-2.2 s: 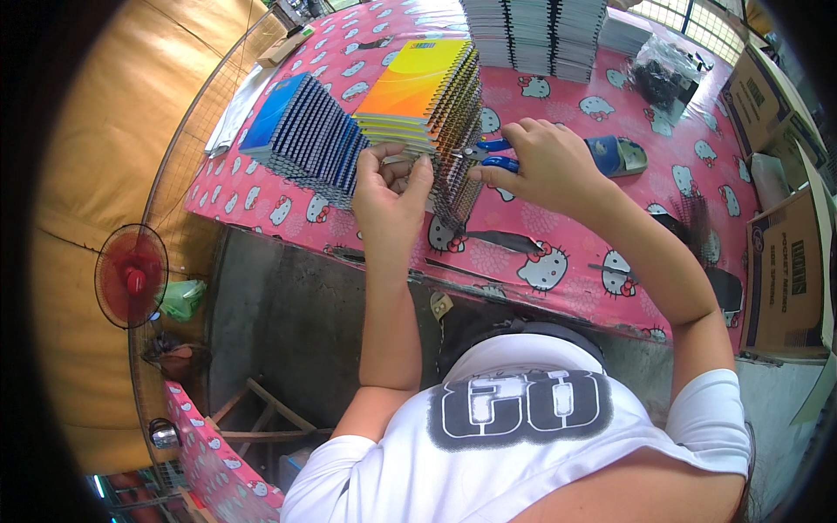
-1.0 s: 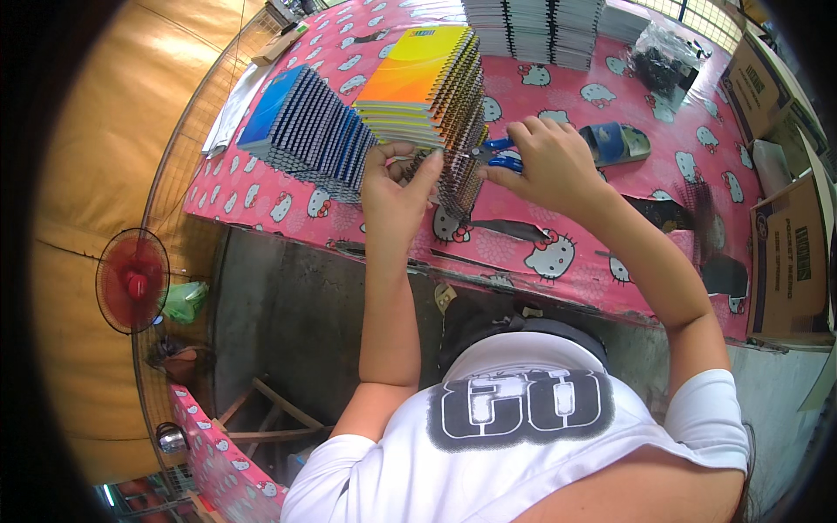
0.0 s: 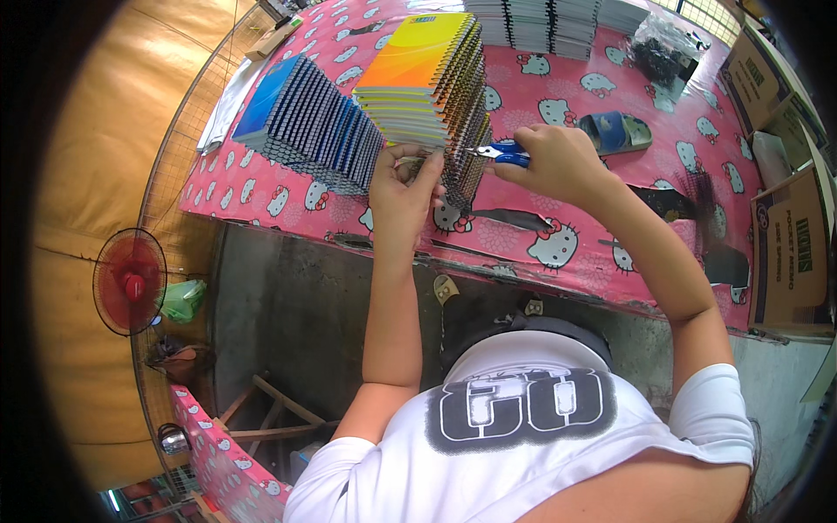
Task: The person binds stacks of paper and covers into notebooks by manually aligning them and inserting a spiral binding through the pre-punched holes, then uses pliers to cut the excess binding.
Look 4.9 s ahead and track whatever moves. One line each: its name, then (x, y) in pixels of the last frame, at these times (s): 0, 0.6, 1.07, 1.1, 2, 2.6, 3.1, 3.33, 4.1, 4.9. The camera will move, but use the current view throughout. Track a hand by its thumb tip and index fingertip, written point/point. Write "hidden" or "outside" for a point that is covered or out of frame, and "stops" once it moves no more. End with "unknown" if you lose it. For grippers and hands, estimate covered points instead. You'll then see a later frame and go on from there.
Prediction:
blue-handled cutting pliers: (502, 153) (494, 150) (487, 150) (487, 148) (498, 161) (488, 164) (485, 171) (496, 178) (485, 178) (492, 182)
bunch of black spiral binding offcuts: (411, 167) (426, 170) (427, 169) (426, 167) (414, 173) (427, 178) (427, 184) (413, 188) (427, 190) (428, 194)
left hand: (441, 154)/(419, 148) (453, 160)/(429, 148) (451, 157)/(433, 149) (449, 156)/(432, 148) (443, 160)/(423, 155) (453, 169)/(427, 159) (450, 174)/(425, 166) (444, 176)/(418, 169) (455, 182)/(431, 176) (454, 186)/(428, 179)
right hand: (494, 173)/(528, 151) (487, 174)/(512, 130) (479, 171)/(509, 136) (479, 172)/(510, 139) (484, 176)/(519, 152) (482, 179)/(508, 151) (479, 185)/(508, 163) (487, 191)/(516, 171) (482, 196)/(510, 177) (484, 193)/(511, 170)

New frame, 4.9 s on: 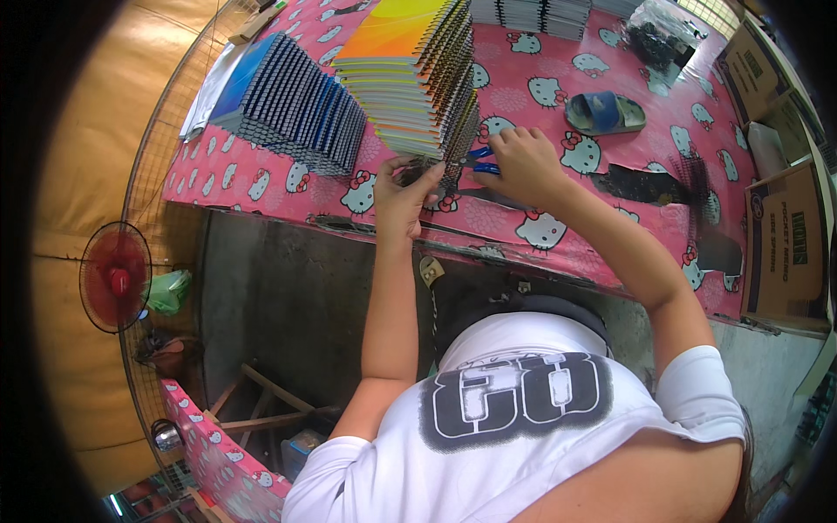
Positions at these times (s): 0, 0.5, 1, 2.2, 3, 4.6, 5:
blue-handled cutting pliers: (479, 161) (476, 163) (478, 165) (474, 170) (485, 168) (479, 179) (481, 173)
bunch of black spiral binding offcuts: (412, 174) (412, 176) (419, 176) (420, 179) (420, 184) (428, 185) (435, 187)
left hand: (439, 165)/(411, 158) (437, 168)/(415, 164) (444, 171)/(422, 166) (443, 175)/(428, 169) (445, 181)/(433, 177) (451, 182)/(434, 176) (456, 190)/(432, 179)
right hand: (470, 172)/(499, 148) (470, 173)/(495, 150) (471, 175)/(494, 149) (476, 190)/(500, 169) (484, 179)/(505, 160) (484, 193)/(507, 177) (484, 188)/(502, 161)

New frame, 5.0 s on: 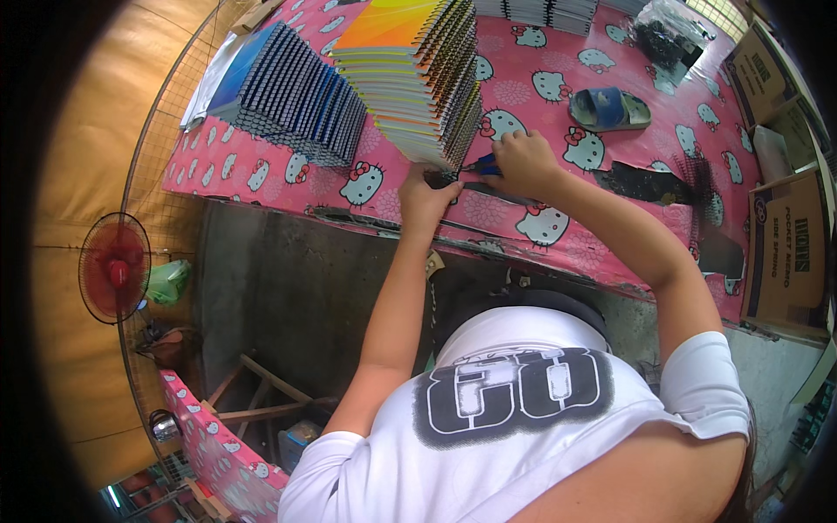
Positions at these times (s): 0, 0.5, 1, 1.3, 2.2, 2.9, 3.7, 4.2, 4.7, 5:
blue-handled cutting pliers: (484, 166) (485, 174) (483, 169) (477, 170) (579, 186) (588, 188) stops
bunch of black spiral binding offcuts: (437, 179) (436, 181) (444, 181) (443, 180) (599, 135) (695, 12) hidden hidden hidden hidden
left hand: (458, 182)/(434, 171) (454, 180)/(438, 172) (457, 184)/(443, 173) (454, 182)/(440, 173) (621, 115)/(614, 112) outside unknown
right hand: (486, 181)/(505, 154) (487, 189)/(512, 173) (486, 185)/(506, 160) (475, 190)/(502, 171) (554, 205)/(567, 171) (553, 215)/(560, 180) unknown

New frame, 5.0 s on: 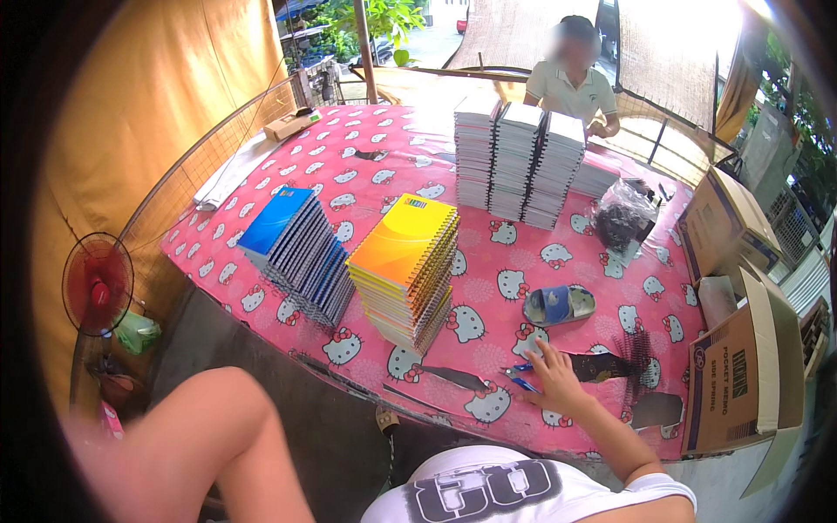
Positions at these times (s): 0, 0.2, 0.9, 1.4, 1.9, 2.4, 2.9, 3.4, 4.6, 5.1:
blue-handled cutting pliers: (521, 375) (523, 375) (450, 305) (451, 309) (444, 302) (450, 306) (449, 315) (442, 308) (446, 320) (442, 315)
left hand: (332, 320)/(359, 218) (467, 194)/(451, 144) (450, 237)/(469, 223) (448, 253)/(460, 241) (430, 254)/(448, 241) (460, 261)/(436, 261) (464, 257)/(435, 261) (465, 262)/(435, 264) (467, 265)/(434, 265) (459, 260)/(428, 261)
right hand: (518, 391)/(523, 349) (525, 393)/(531, 360) (443, 324)/(457, 283) (447, 302)/(449, 308) (440, 313)/(453, 279) (439, 323)/(447, 291) (438, 329)/(445, 304) (438, 321)/(448, 289) (441, 331)/(444, 315) (432, 329)/(441, 304)

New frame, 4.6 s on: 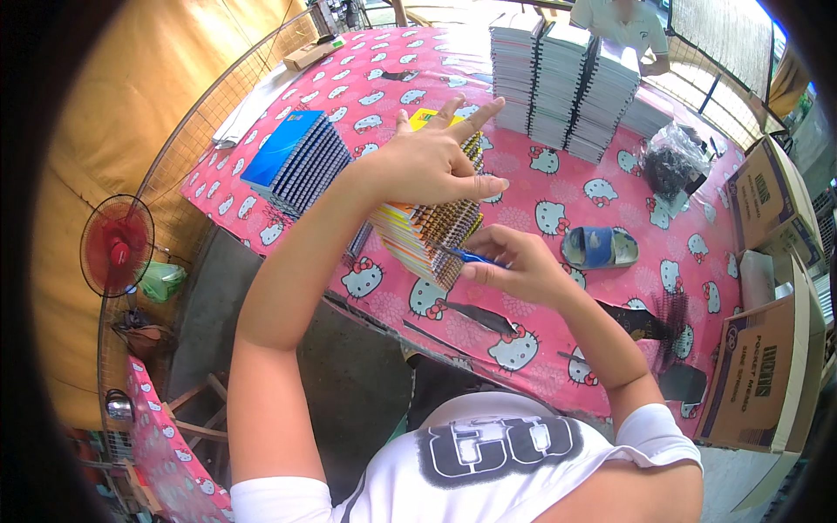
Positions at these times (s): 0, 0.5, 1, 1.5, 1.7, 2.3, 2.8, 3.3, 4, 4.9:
blue-handled cutting pliers: (471, 258) (464, 252) (489, 266) (467, 256) (464, 259) (466, 262) (472, 269) (475, 260) (469, 263) (468, 284)
left hand: (499, 194)/(460, 192) (489, 188)/(453, 187) (498, 201)/(475, 190) (484, 212)/(442, 213) (481, 213)/(443, 215) (474, 216)/(450, 217) (425, 241)/(451, 233) (423, 230)/(432, 230) (420, 239)/(427, 233) (417, 246)/(438, 238)
right hand: (465, 270)/(470, 250) (455, 266)/(467, 238) (473, 285)/(479, 248) (461, 278)/(476, 232) (458, 273)/(466, 241) (459, 276)/(470, 242) (465, 290)/(475, 248) (467, 275)/(481, 241) (463, 279)/(478, 240) (459, 276)/(466, 275)

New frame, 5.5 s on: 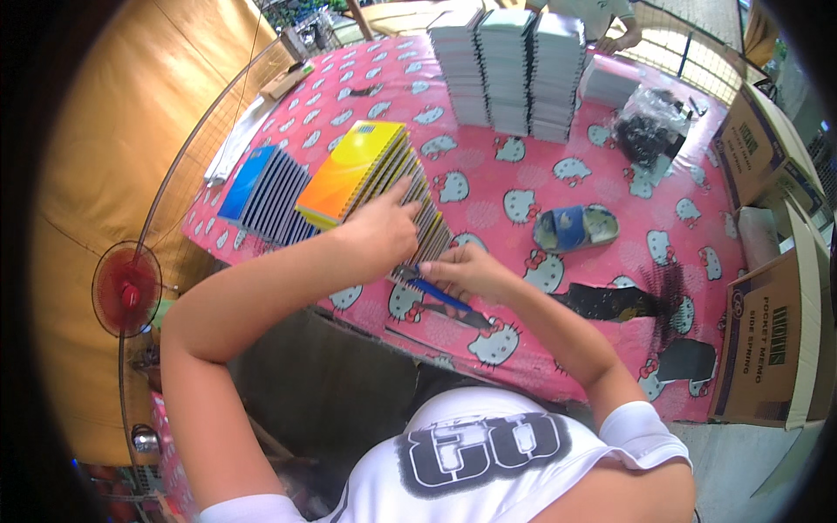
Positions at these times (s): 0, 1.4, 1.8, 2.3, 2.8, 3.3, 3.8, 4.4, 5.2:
blue-handled cutting pliers: (434, 290) (433, 274) (436, 270) (441, 295) (428, 278) (442, 281) (440, 301) (445, 302) (440, 285)
left hand: (381, 260)/(391, 248) (384, 260)/(397, 251) (387, 260)/(397, 253) (389, 260)/(395, 254) (392, 259)/(397, 253) (397, 262)/(401, 254) (400, 270)/(413, 260) stops
right hand: (423, 275)/(432, 282) (431, 288)/(438, 256) (437, 287)/(443, 254) (428, 280)/(437, 288) (426, 295)/(436, 262) (435, 299)/(442, 267) (426, 287)/(437, 289) (427, 289)/(441, 295) (433, 298)/(444, 280)

